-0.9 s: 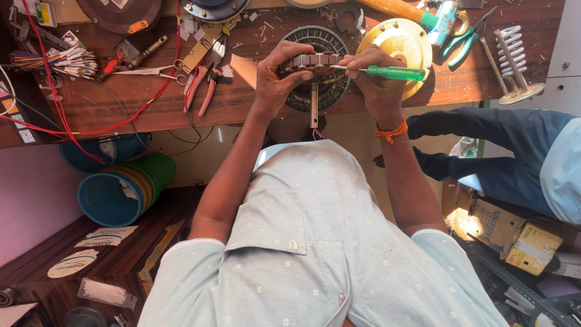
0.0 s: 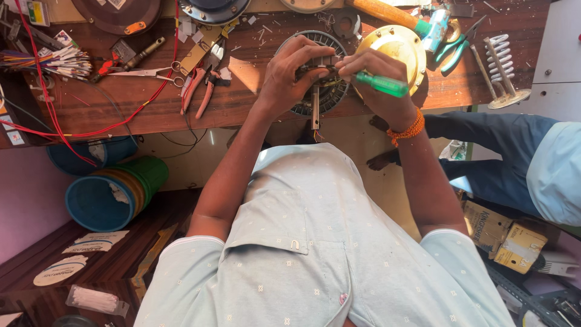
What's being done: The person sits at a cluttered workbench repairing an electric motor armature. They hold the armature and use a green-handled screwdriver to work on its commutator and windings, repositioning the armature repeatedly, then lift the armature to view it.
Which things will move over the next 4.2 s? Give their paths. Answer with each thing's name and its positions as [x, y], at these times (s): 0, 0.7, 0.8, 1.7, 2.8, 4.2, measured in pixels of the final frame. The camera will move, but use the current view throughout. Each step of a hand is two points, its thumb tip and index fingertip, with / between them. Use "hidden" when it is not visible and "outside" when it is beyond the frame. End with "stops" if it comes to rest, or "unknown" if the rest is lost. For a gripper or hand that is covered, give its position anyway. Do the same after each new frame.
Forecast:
motor armature with shaft: [318, 68] [320, 73] [321, 80] [336, 82] [317, 81] [316, 76]
green-handled screwdriver: [370, 81] [393, 79] [389, 90] [371, 108] [377, 87] [361, 88]
left hand: [325, 72]/[329, 50] [325, 83]/[329, 42] [329, 97]/[330, 48] [336, 90]/[347, 66] [322, 91]/[320, 62] [329, 82]/[326, 59]
right hand: [343, 73]/[345, 71] [358, 77]/[361, 73] [356, 85]/[360, 81] [356, 96]/[354, 93] [343, 87]/[347, 81] [332, 86]/[329, 82]

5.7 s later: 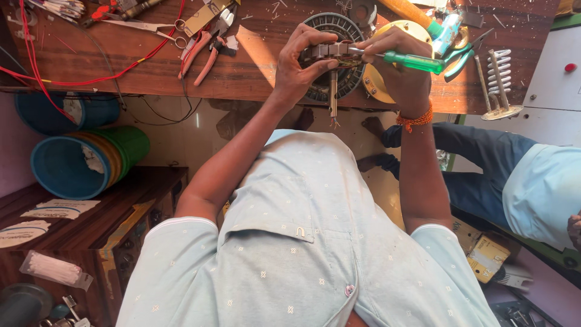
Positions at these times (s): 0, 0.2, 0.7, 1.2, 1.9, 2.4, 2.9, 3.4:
motor armature with shaft: [332, 55] [335, 54] [338, 52] [337, 54] [340, 53] [343, 56] [336, 54] [385, 65]
green-handled screwdriver: [399, 59] [401, 59] [399, 58] [394, 73] [435, 78] [462, 109] [494, 87] [494, 87]
left hand: [342, 63]/[337, 34] [343, 65]/[342, 27] [350, 62]/[350, 33] [350, 63]/[351, 35] [345, 63]/[344, 30] [335, 68]/[343, 35] [329, 58]/[328, 30] [370, 57]/[366, 32]
right hand: [364, 54]/[370, 52] [365, 57]/[370, 55] [361, 59]/[367, 56] [361, 65]/[364, 65] [403, 63]/[406, 61] [435, 88]/[428, 93] [430, 88]/[426, 84] [376, 119]/[391, 99]

